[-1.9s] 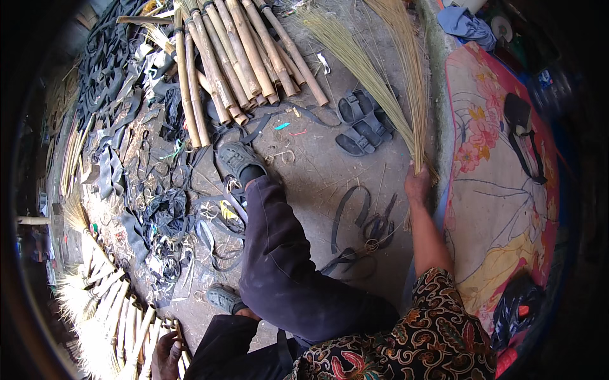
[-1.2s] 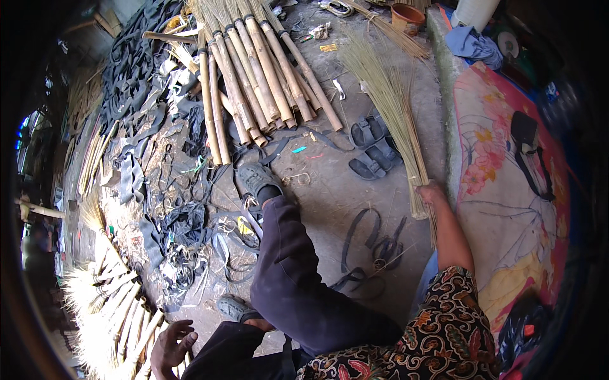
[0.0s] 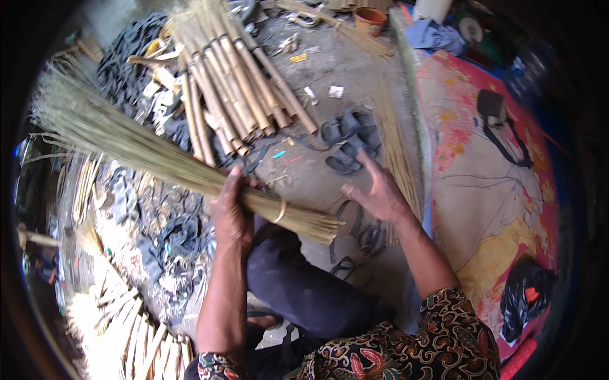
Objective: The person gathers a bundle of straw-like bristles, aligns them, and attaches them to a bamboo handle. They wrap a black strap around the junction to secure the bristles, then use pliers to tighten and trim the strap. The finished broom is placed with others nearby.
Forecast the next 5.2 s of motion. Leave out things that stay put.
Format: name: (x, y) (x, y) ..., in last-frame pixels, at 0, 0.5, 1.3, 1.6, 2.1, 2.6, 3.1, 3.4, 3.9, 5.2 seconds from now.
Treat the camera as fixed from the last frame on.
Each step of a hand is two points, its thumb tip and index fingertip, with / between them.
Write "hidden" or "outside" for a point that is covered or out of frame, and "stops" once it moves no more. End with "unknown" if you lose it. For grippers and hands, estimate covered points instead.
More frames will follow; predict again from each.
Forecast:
green straw bristle bundle: (176, 166) (112, 190) (284, 34) (192, 179) (111, 242) (125, 222) (128, 219) (129, 217) (133, 212) (94, 268)
left hand: (236, 169)/(238, 171) (133, 166)/(146, 168) (238, 186)/(215, 162) (138, 251)/(130, 247) (149, 252)/(158, 261) (155, 244)/(162, 242) (157, 243)/(164, 239) (156, 240)/(165, 237) (161, 241)/(168, 237) (128, 278)/(133, 282)
right hand: (346, 194)/(367, 153) (268, 227)/(268, 198) (189, 116)/(198, 100) (417, 69)/(400, 66) (137, 238)/(153, 227) (146, 231)/(153, 233) (147, 228)/(150, 231) (147, 227)/(149, 229) (148, 226)/(149, 227) (381, 153)/(404, 143)

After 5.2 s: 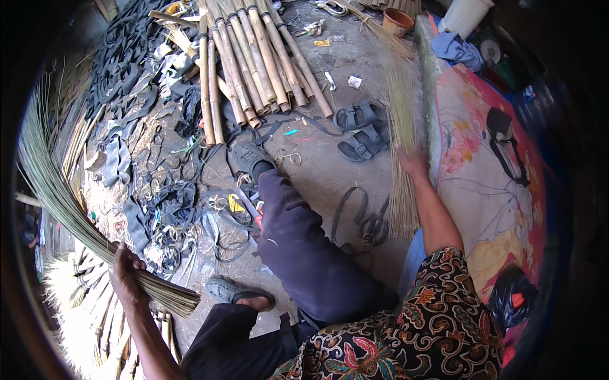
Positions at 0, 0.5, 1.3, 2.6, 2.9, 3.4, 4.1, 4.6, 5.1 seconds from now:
green straw bristle bundle: (81, 228) (202, 125) (369, 74) (92, 163) (98, 165) (104, 166) (66, 224) (100, 305) (107, 319)
small green straw bunch: (402, 152) (397, 124) stops
bamboo broom handle with straw core: hidden hidden hidden hidden hidden hidden (222, 66) (221, 63) (157, 127)
left hand: (119, 243)/(124, 248) (231, 183)/(215, 159) (218, 192)/(215, 188) (143, 149)/(148, 153) (168, 156)/(168, 166) (150, 166)/(154, 163) (102, 221)/(103, 227) (140, 296)/(142, 301) (132, 293)/(135, 296)
right hand: (396, 146)/(417, 141) outside (328, 118)/(328, 116) (207, 225)/(202, 194) (203, 218)/(196, 190) (205, 223)/(209, 211) (230, 123)/(246, 115) (242, 96)/(249, 92) (204, 183)/(210, 182)

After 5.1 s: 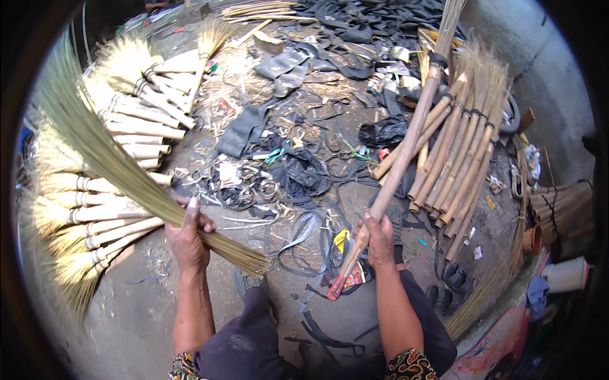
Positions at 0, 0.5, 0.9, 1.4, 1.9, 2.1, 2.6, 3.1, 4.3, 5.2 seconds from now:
green straw bristle bundle: (128, 176) (142, 204) (214, 192) (280, 178) (273, 181) (259, 179) (203, 208) (213, 205) (217, 200) (178, 206)
bamboo broom handle with straw core: (409, 142) (240, 232) (216, 238) (254, 241) (250, 238) (245, 236) (263, 248) (265, 253) (267, 252) (238, 250)
left hand: (194, 201)/(188, 202) (186, 218)/(187, 223) (253, 223)/(252, 229) (245, 234)/(244, 238) (235, 223)/(240, 222) (211, 223)/(235, 214) (252, 225)/(246, 219) (252, 231)/(250, 215) (255, 232)/(251, 225) (216, 240)/(217, 228)
right hand: (367, 216)/(367, 217) (313, 305)/(322, 297) (270, 276)/(274, 247) (293, 264)/(297, 257) (298, 265)/(304, 259) (292, 260)/(300, 251) (269, 246)/(279, 241) (253, 272)/(256, 231) (260, 265)/(255, 251) (228, 259)/(231, 243)

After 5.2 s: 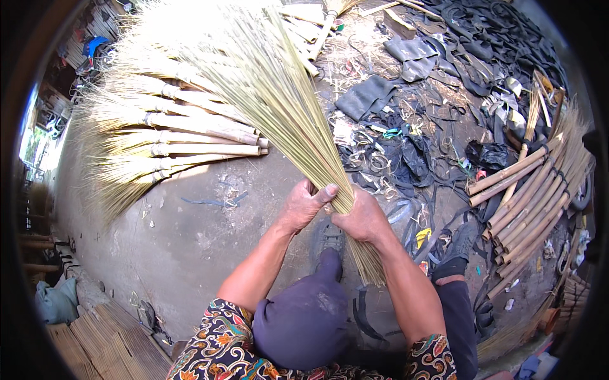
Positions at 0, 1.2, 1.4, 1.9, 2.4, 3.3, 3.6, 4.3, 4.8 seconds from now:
green straw bristle bundle: (303, 142) (350, 235) (350, 236) (305, 240) (299, 244) (316, 258) (308, 248) (295, 253) (293, 254)
bamboo broom handle with straw core: (347, 209) (442, 210) (444, 219) (447, 223) (446, 223) (460, 201) (443, 206) stops
black rubber strap: hidden (366, 319) (359, 304) (368, 260) (357, 249) (363, 239) (359, 239) (351, 229) (351, 219)
left hand: (342, 192)/(336, 180) (338, 244)/(336, 233) (338, 245)/(336, 233) (344, 239)/(340, 235) (344, 242)/(347, 222) (350, 258)/(356, 245) (347, 253)/(346, 241) (355, 249)/(350, 245) (355, 243)/(352, 244)
right hand: (334, 214)/(340, 200) (386, 286)/(387, 286) (356, 310)/(357, 309) (369, 264)/(365, 266) (361, 234)/(357, 245) (371, 245)/(377, 240) (396, 270)/(353, 271) (361, 225)/(357, 234) (366, 220)/(361, 235)

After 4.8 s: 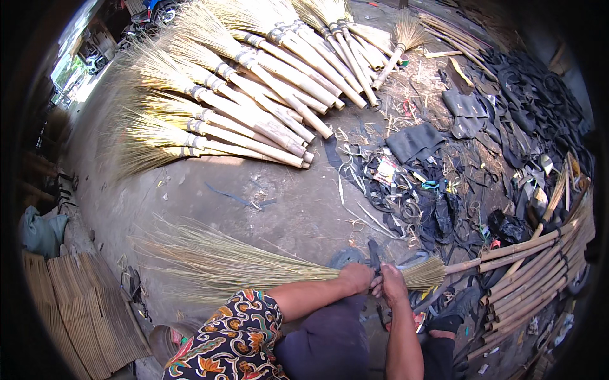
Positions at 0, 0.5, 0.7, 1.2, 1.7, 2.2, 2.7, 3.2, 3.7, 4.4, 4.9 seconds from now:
green straw bristle bundle: (304, 274) (316, 272) (317, 269) (333, 288) (320, 274) (312, 269) (313, 273) (307, 275) (319, 271) (323, 268) (325, 269)
bamboo broom handle with straw core: (457, 268) (456, 267) (459, 259) (482, 270) (460, 268) (461, 264) (481, 284) (459, 284) stops
black rubber strap: (375, 258) (382, 291) (375, 298) (382, 282) (383, 272) (381, 296) (387, 292) (386, 290) (382, 288) stops
left hand: (367, 280)/(363, 279) (360, 285)/(365, 271) (361, 288)/(365, 274) (373, 298)/(374, 286) (363, 290)/(364, 274) (381, 287)/(364, 277) (384, 304)/(378, 291) (375, 298)/(380, 282) (378, 297)/(374, 279) (380, 294)/(371, 277) (386, 293)/(370, 276)
right hand: (386, 261)/(376, 275) (385, 315)/(381, 310) (373, 330)/(365, 334) (384, 287)/(387, 282) (384, 267)/(374, 274) (378, 323)/(370, 326) (384, 298)/(387, 294) (389, 286)/(395, 283) (373, 300)/(371, 303) (384, 300)/(389, 299) (364, 297)/(359, 301)

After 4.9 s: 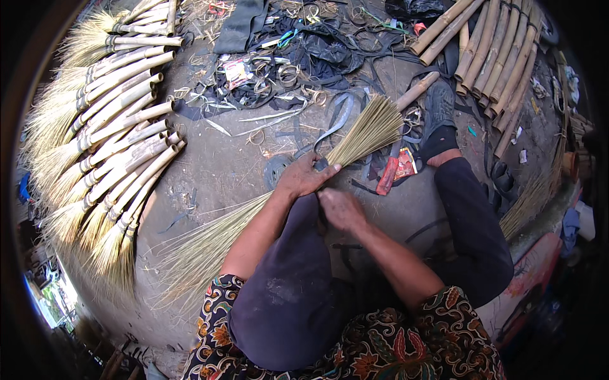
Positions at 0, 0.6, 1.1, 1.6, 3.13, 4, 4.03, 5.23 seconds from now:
green straw bristle bundle: (265, 202) (257, 202) (263, 201) (267, 202) (263, 202) (253, 217) stops
bamboo broom handle with straw core: (409, 96) (402, 104) (398, 110) (395, 112) (381, 122) (388, 116) (388, 117) (383, 120)
red-handled knife: (393, 160) (392, 160) (397, 163) (413, 140) (385, 147) (390, 164) (385, 172) (401, 149)
left hand: (338, 169)/(315, 164) (323, 182)/(305, 165) (319, 185)/(309, 163) (322, 182)/(310, 164) (323, 182)/(311, 162) (330, 184)/(322, 170) (331, 185)/(323, 170) (335, 187)/(323, 163)
right hand: (322, 190)/(326, 196) (383, 166)/(393, 166) (403, 170)/(409, 164) (394, 167)/(396, 167) (379, 169)/(385, 168) (402, 174)/(406, 170) (400, 179)/(404, 173) (395, 184)/(399, 184)

